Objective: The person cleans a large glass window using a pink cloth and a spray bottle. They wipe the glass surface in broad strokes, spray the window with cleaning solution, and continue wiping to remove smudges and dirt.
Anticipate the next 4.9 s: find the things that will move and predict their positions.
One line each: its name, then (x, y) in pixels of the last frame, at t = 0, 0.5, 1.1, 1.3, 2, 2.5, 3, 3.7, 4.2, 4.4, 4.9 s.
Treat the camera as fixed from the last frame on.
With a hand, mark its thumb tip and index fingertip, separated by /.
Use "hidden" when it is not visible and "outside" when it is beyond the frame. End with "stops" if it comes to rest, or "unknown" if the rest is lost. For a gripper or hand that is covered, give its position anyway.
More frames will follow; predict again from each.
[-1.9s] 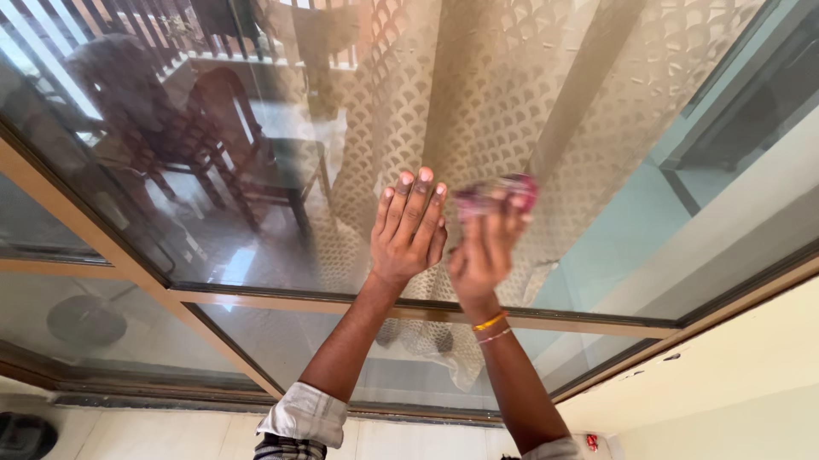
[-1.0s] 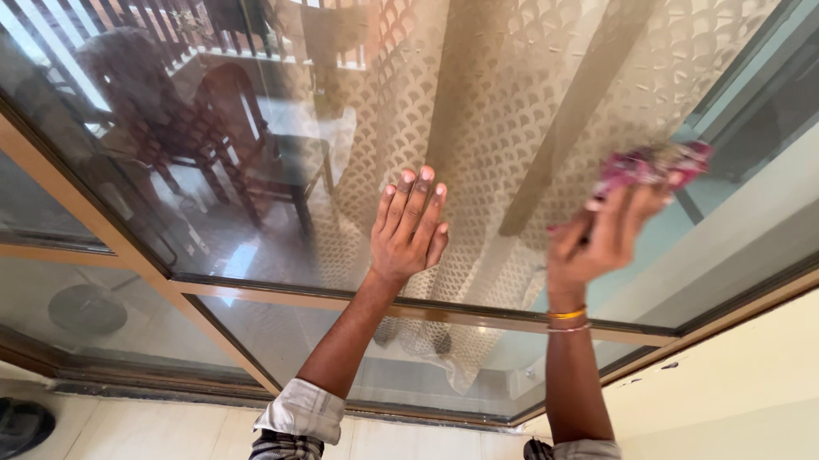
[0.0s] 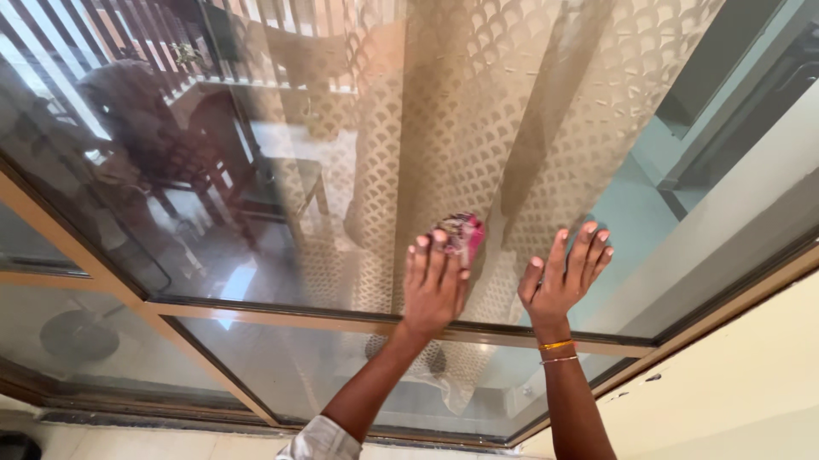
pink patterned cloth: (457, 239) (493, 234) (388, 212) (516, 220) (322, 253) (529, 214) (467, 127) (474, 101) (574, 130) (431, 104) (375, 213)
left hand: (464, 270)/(453, 243) (490, 263)/(502, 236) (415, 241)/(396, 207) (524, 260)/(526, 231) (345, 265)/(320, 243) (516, 249)/(529, 219) (470, 163)/(479, 133) (491, 154)/(489, 116) (550, 180)/(576, 149) (435, 154)/(443, 115) (386, 232)/(381, 206)

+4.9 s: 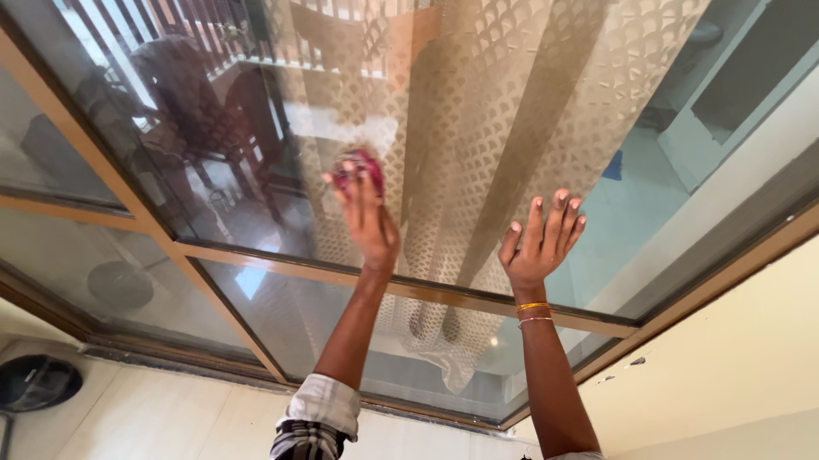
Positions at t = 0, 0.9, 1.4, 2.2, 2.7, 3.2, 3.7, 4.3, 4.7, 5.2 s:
pink patterned cloth: (358, 175) (342, 177) (381, 218) (468, 199) (331, 203) (438, 195) (323, 172) (427, 192) (424, 218) (253, 190)
left hand: (369, 195)/(364, 168) (357, 196)/(348, 173) (400, 236)/(389, 216) (423, 228)/(441, 209) (238, 191)/(237, 165) (253, 196)/(255, 176) (254, 201)/(257, 181) (253, 206)/(254, 183) (252, 203)/(253, 180) (211, 191)/(203, 166)
right hand: (521, 221)/(541, 196) (523, 219)/(542, 194) (519, 215)/(536, 190) (430, 239)/(454, 210) (319, 232)/(318, 209) (407, 213)/(444, 194) (306, 198)/(311, 179) (405, 208)/(421, 186) (403, 230)/(419, 217) (255, 215)/(252, 191)

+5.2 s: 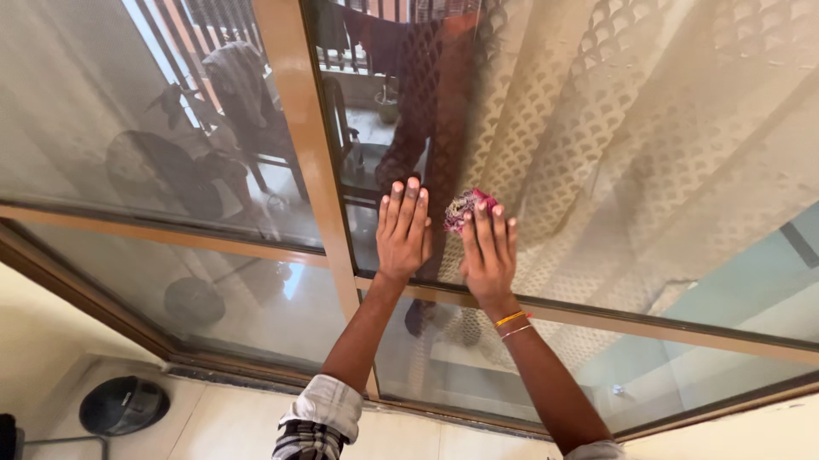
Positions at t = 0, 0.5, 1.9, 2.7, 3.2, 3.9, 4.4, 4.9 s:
pink patterned cloth: (471, 211) (707, 223) (645, 217) (575, 86) (581, 109) (595, 127) (518, 126) (346, 214)
right hand: (474, 238)/(472, 212) (672, 237)/(729, 224) (609, 239)/(643, 216) (529, 136)/(562, 95) (546, 151)/(564, 111) (558, 168)/(586, 127) (495, 169)/(504, 127) (345, 240)/(336, 224)

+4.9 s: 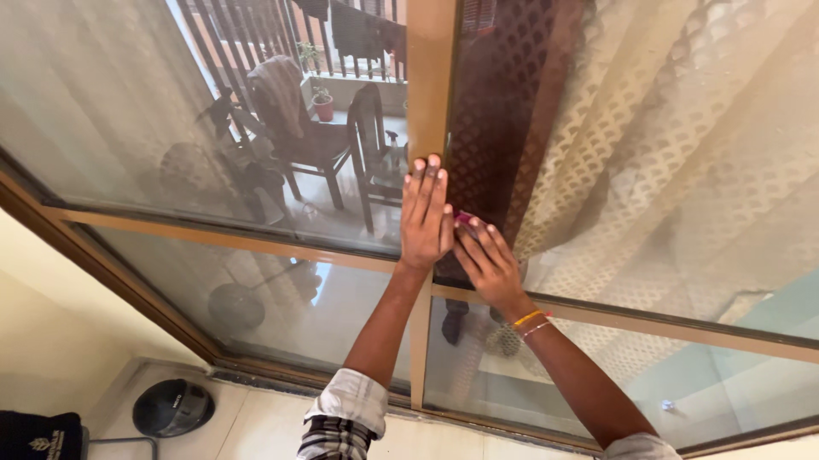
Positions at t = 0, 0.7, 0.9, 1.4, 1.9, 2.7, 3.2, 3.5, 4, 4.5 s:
pink patterned cloth: (466, 224) (465, 211) (461, 252) (463, 275) (481, 278) (668, 324) (617, 314) (644, 333) (690, 338) (655, 342)
left hand: (443, 202)/(440, 171) (450, 228)/(448, 196) (451, 241)/(447, 210) (458, 298)/(459, 272) (475, 304)/(480, 280) (645, 334)/(659, 320) (593, 326)/(597, 320) (616, 339)/(621, 331) (648, 345)/(666, 332) (631, 345)/(644, 335)
right hand: (464, 250)/(455, 234) (462, 242)/(459, 229) (461, 282)/(452, 268) (466, 302)/(459, 291) (495, 305)/(483, 288) (686, 345)/(683, 332) (635, 333)/(635, 322) (663, 347)/(667, 339) (706, 354)/(709, 340) (658, 358)/(663, 345)

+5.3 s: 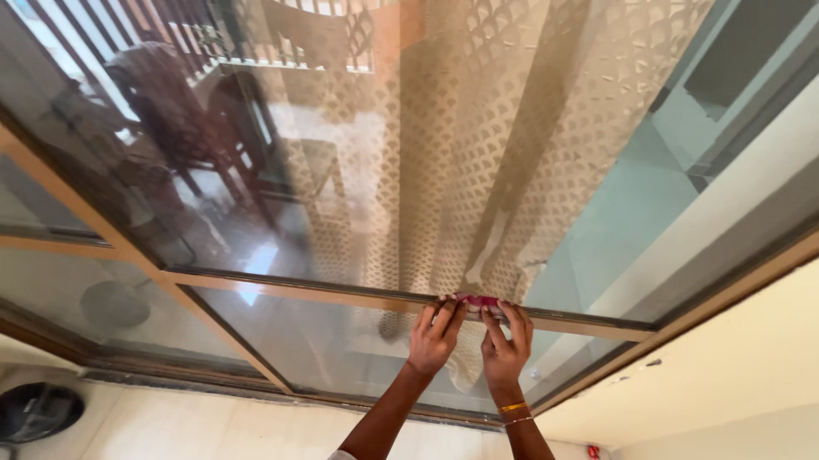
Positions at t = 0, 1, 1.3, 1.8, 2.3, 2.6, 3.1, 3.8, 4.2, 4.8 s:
pink patterned cloth: (477, 304) (361, 293) (431, 298) (461, 296) (450, 206) (460, 198) (446, 286) (497, 151) (479, 275) (443, 128)
left hand: (456, 319)/(462, 301) (341, 303)/(344, 289) (410, 312)/(416, 295) (436, 313)/(444, 295) (416, 218)/(419, 204) (426, 219)/(432, 202) (416, 300)/(426, 285) (464, 180)/(473, 160) (446, 290)/(459, 278) (409, 149)/(411, 121)
right hand: (493, 325)/(485, 309) (384, 315)/(370, 298) (450, 313)/(440, 302) (480, 312)/(471, 297) (475, 219)/(469, 215) (471, 215)/(463, 207) (460, 301)/(453, 293) (525, 178)/(507, 161) (491, 290)/(485, 284) (468, 160)/(450, 132)

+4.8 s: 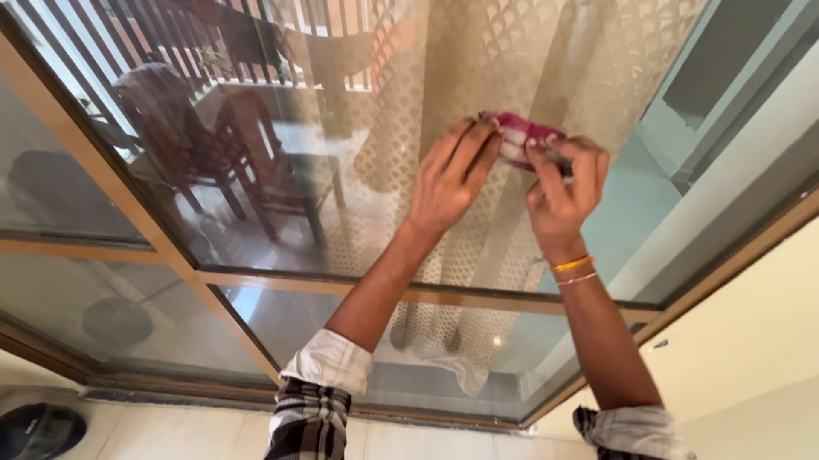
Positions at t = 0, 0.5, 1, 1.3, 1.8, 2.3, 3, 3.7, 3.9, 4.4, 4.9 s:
pink patterned cloth: (522, 139) (469, 253) (463, 261) (460, 269) (455, 276) (440, 277) (406, 275) (399, 268) (416, 239) (454, 183) (437, 243)
brown-framed sliding glass window panel: (422, 176) (422, 176) (422, 176) (422, 176) (422, 176) (418, 141) (386, 147) (343, 149) (325, 152) (338, 151) (340, 153)
left hand: (486, 160)/(493, 134) (446, 265)/(455, 251) (442, 268)/(453, 251) (433, 277)/(450, 259) (429, 280)/(447, 265) (420, 284)/(434, 269) (385, 279)/(398, 265) (379, 278)/(385, 259) (394, 252)/(401, 233) (432, 201)/(439, 181) (419, 262)/(426, 242)
right hand: (543, 169)/(530, 143) (480, 263)/(474, 259) (480, 278)/(467, 267) (473, 281)/(465, 274) (466, 286)/(460, 285) (448, 289)/(444, 287) (419, 286)/(409, 281) (416, 287)/(401, 276) (434, 266)/(423, 250) (470, 210)/(457, 191) (453, 261)/(443, 248)

